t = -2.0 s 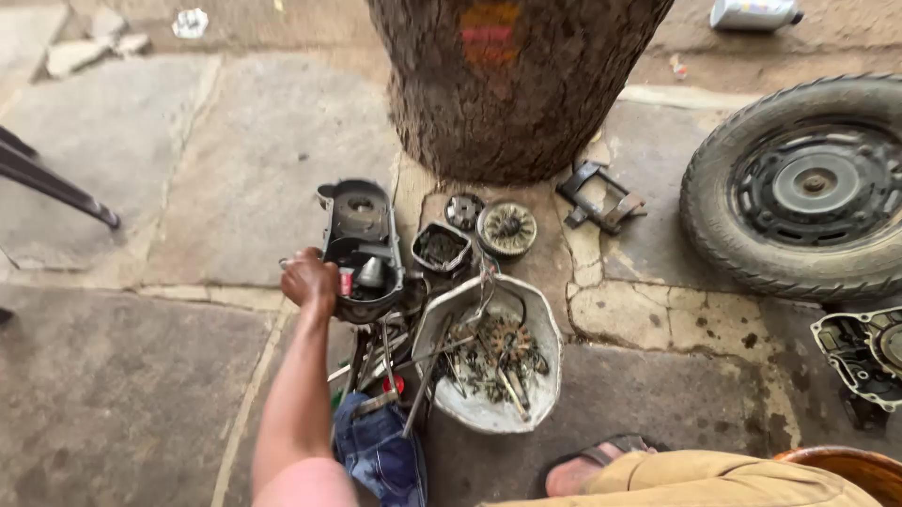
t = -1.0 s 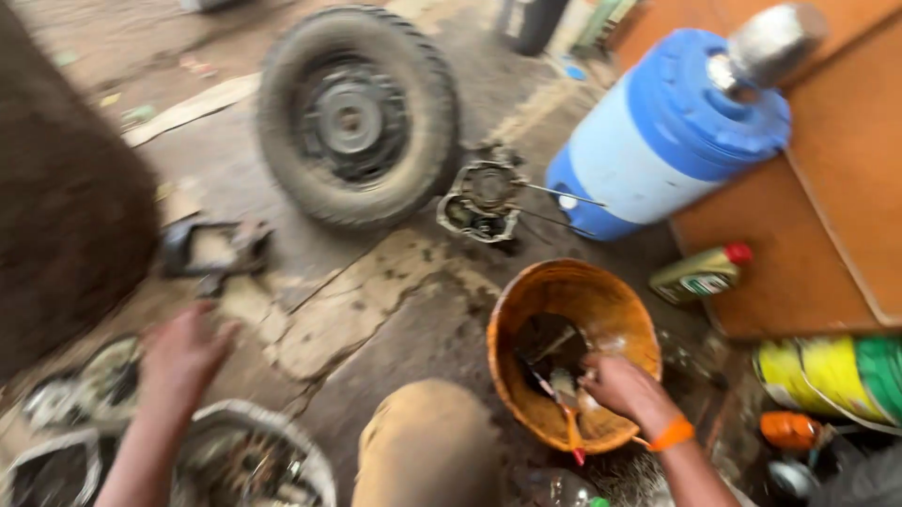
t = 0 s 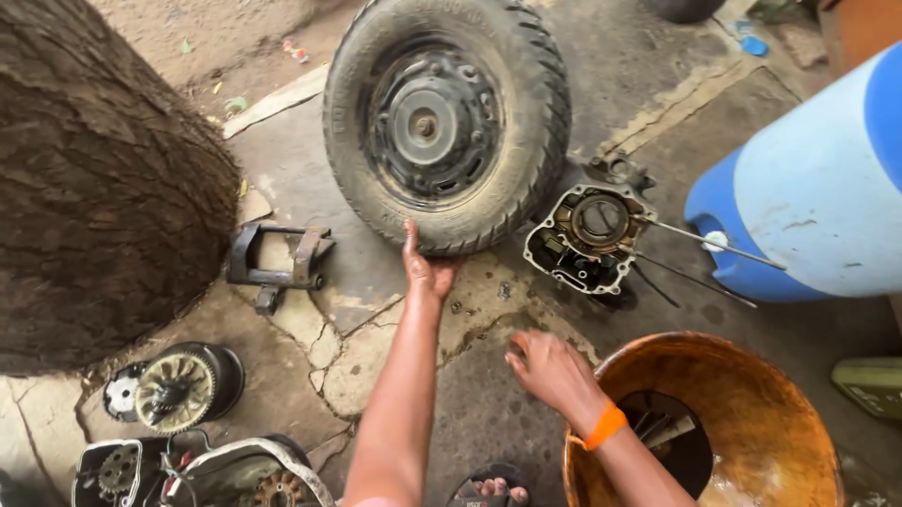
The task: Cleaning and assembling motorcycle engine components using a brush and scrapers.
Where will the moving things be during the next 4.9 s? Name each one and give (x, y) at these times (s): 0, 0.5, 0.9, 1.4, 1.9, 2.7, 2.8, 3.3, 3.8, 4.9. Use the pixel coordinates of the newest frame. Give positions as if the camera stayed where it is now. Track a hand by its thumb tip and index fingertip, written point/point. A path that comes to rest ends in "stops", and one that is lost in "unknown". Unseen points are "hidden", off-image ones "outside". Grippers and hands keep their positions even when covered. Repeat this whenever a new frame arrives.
scooter wheel with attached engine crankcase: (458, 145) (454, 155) (440, 174) (448, 242) (425, 268) (435, 263) (433, 261) (444, 276) (460, 250) (414, 268)
flat metal scraper: (668, 431) (668, 431) (668, 431) (668, 431) (668, 431) (668, 431) (668, 431) (668, 431) (668, 431) outside
left hand: (409, 222)/(430, 229) (425, 222)/(444, 208) (412, 250)/(428, 244) (372, 352)/(395, 348) (314, 369)/(351, 361) (458, 399)/(402, 342) (460, 401)/(409, 347) (497, 404)/(454, 358) (535, 385)/(498, 313) (502, 423)/(453, 347)
right hand: (510, 357)/(517, 341) (554, 389)/(556, 379) (607, 390)/(610, 376) (703, 347)/(732, 332) (638, 304)/(658, 288) (739, 479)/(758, 468) outside outside (698, 423)/(697, 436) (804, 506)/(811, 482)

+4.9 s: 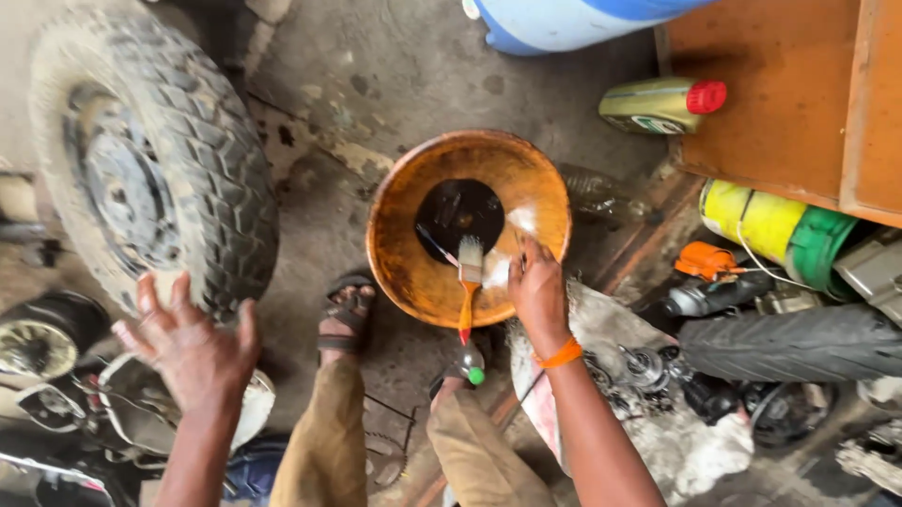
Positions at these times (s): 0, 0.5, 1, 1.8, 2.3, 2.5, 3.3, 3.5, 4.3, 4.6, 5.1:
scooter wheel with attached engine crankcase: (158, 162) (158, 162) (158, 162) (158, 162) (173, 153) (168, 145) outside outside outside outside outside
flat metal scraper: (521, 251) (528, 277) (533, 279) outside outside outside outside hidden hidden hidden hidden
left hand: (256, 309)/(178, 275) (354, 314)/(345, 310) (288, 274)/(280, 273) (147, 335)/(176, 330) (132, 296)/(207, 272) (88, 306)/(166, 284) (19, 84)/(161, 82) outside/(103, 6) outside outside outside
right hand: (514, 256)/(523, 237) (537, 290)/(533, 268) (544, 300)/(534, 277) outside outside outside outside unknown

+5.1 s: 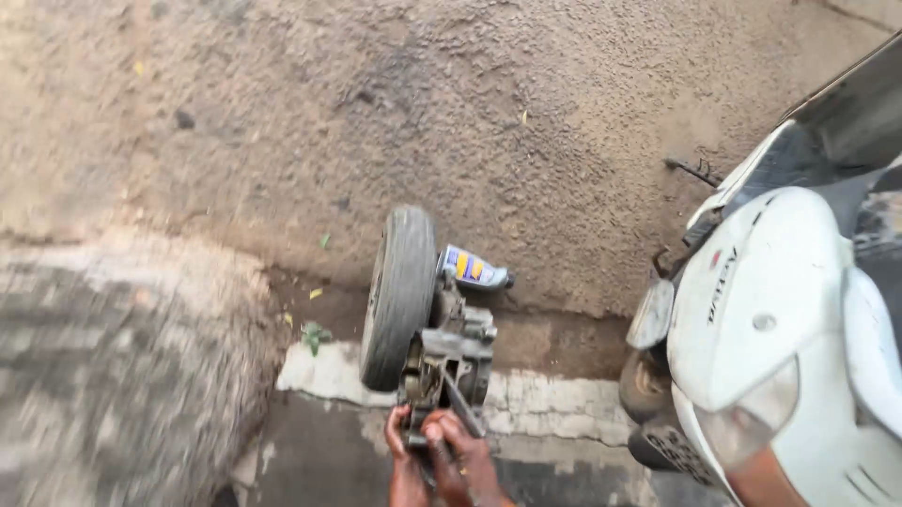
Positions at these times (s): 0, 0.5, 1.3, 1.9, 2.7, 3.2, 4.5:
scooter wheel with attached engine crankcase: (420, 317) (445, 98) (380, 122) outside outside outside outside
flat metal scraper: (440, 453) (455, 154) (390, 140) outside outside outside outside
left hand: (398, 401)/(416, 403) (418, 187)/(433, 188) (406, 270)/(422, 272) outside outside outside outside
right hand: (432, 421)/(429, 417) (473, 141)/(465, 149) (377, 153)/(373, 116) outside outside outside outside

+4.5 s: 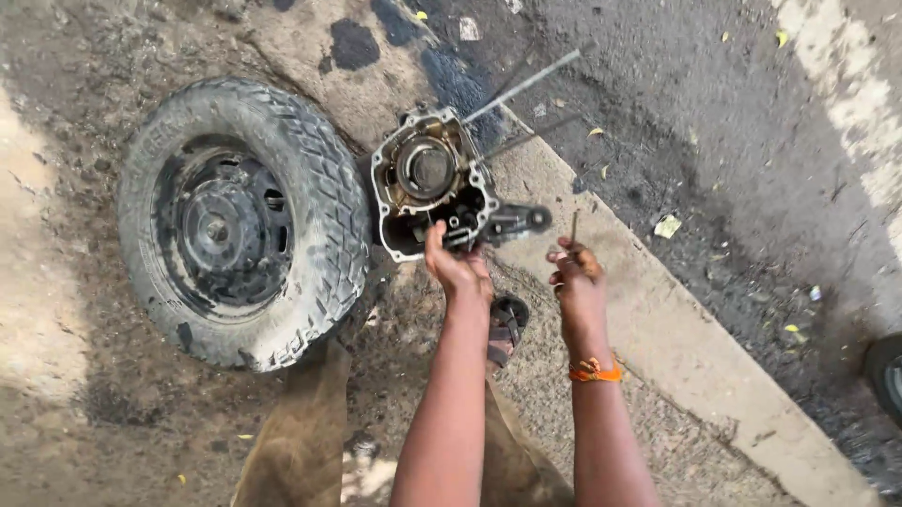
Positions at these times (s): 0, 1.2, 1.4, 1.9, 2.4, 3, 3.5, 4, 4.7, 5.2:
scooter wheel with attached engine crankcase: (289, 218) (300, 205) (300, 205) (298, 218) (312, 221) (307, 225) (299, 234) (295, 226) (284, 241) (287, 239)
flat metal scraper: (572, 237) (500, 284) (466, 279) (471, 246) (482, 217) (478, 197) (482, 227) (462, 209) (437, 243) (439, 246)
left hand: (438, 227)/(449, 223) (393, 298)/(341, 254) (383, 298)/(320, 230) (377, 295)/(312, 230) (386, 274)/(315, 214) (387, 269)/(318, 212) (390, 269)/(325, 209) stops
right hand: (561, 258)/(558, 244) (497, 285)/(512, 264) (466, 291)/(467, 273) (465, 256)/(479, 239) (478, 228)/(489, 208) (477, 217)/(485, 197) (482, 240)/(490, 219) (460, 232)/(464, 213) (432, 249)/(450, 230) (435, 249)/(447, 232)

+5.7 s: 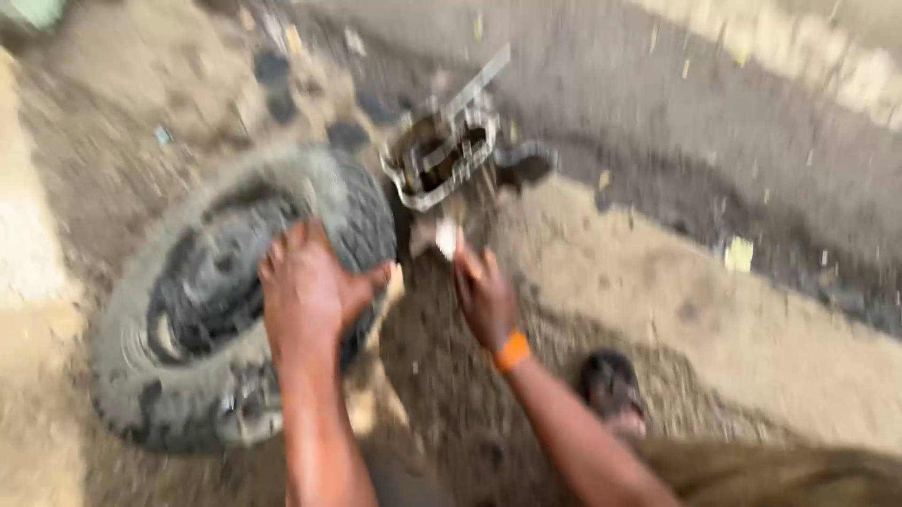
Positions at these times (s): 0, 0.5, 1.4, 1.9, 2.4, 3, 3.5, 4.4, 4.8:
scooter wheel with attached engine crankcase: (275, 268) (260, 267) (252, 279) (246, 285) (236, 282) (239, 282) (264, 276) (271, 271) (273, 261)
flat metal scraper: (450, 245) (421, 233) (471, 254) (458, 246) (455, 256) (483, 260) (474, 226) (477, 218) (482, 232)
right hand: (453, 267)/(457, 243) (433, 273)/(437, 241) (469, 271)/(483, 251) (462, 257)/(459, 237) (448, 262)/(460, 240) (484, 273)/(493, 248) (465, 245)/(475, 231) (475, 237)/(487, 216) (492, 240)/(484, 229)

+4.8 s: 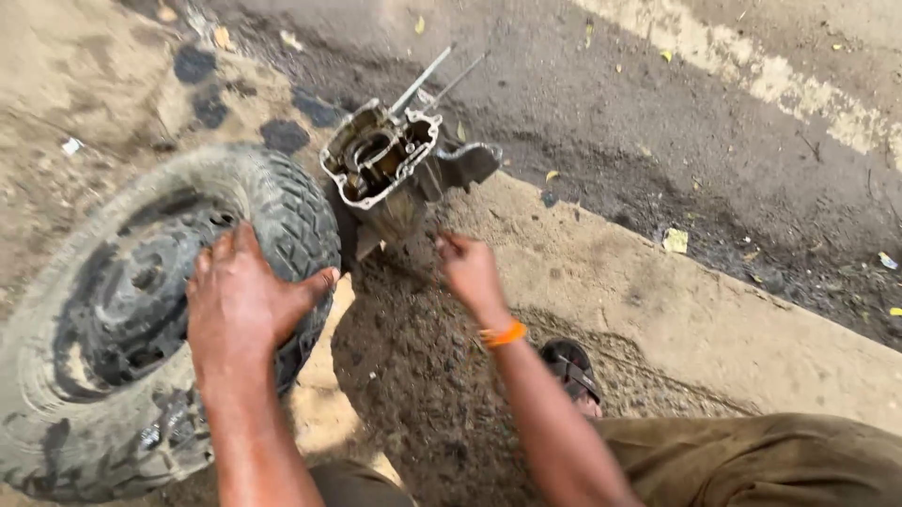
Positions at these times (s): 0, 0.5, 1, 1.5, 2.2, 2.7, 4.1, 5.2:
scooter wheel with attached engine crankcase: (200, 282) (200, 284) (201, 285) (219, 271) (253, 251) (256, 246) (248, 248) (249, 253)
flat metal scraper: (431, 237) (437, 237) (509, 224) (512, 220) (494, 184) (499, 182) (454, 204) (438, 228)
right hand: (441, 244)/(434, 234) (444, 254)/(439, 239) (507, 217)/(508, 208) (508, 212)/(512, 203) (460, 173)/(459, 169) (456, 178)/(452, 175) (438, 208)/(438, 202) (439, 215)/(432, 218)

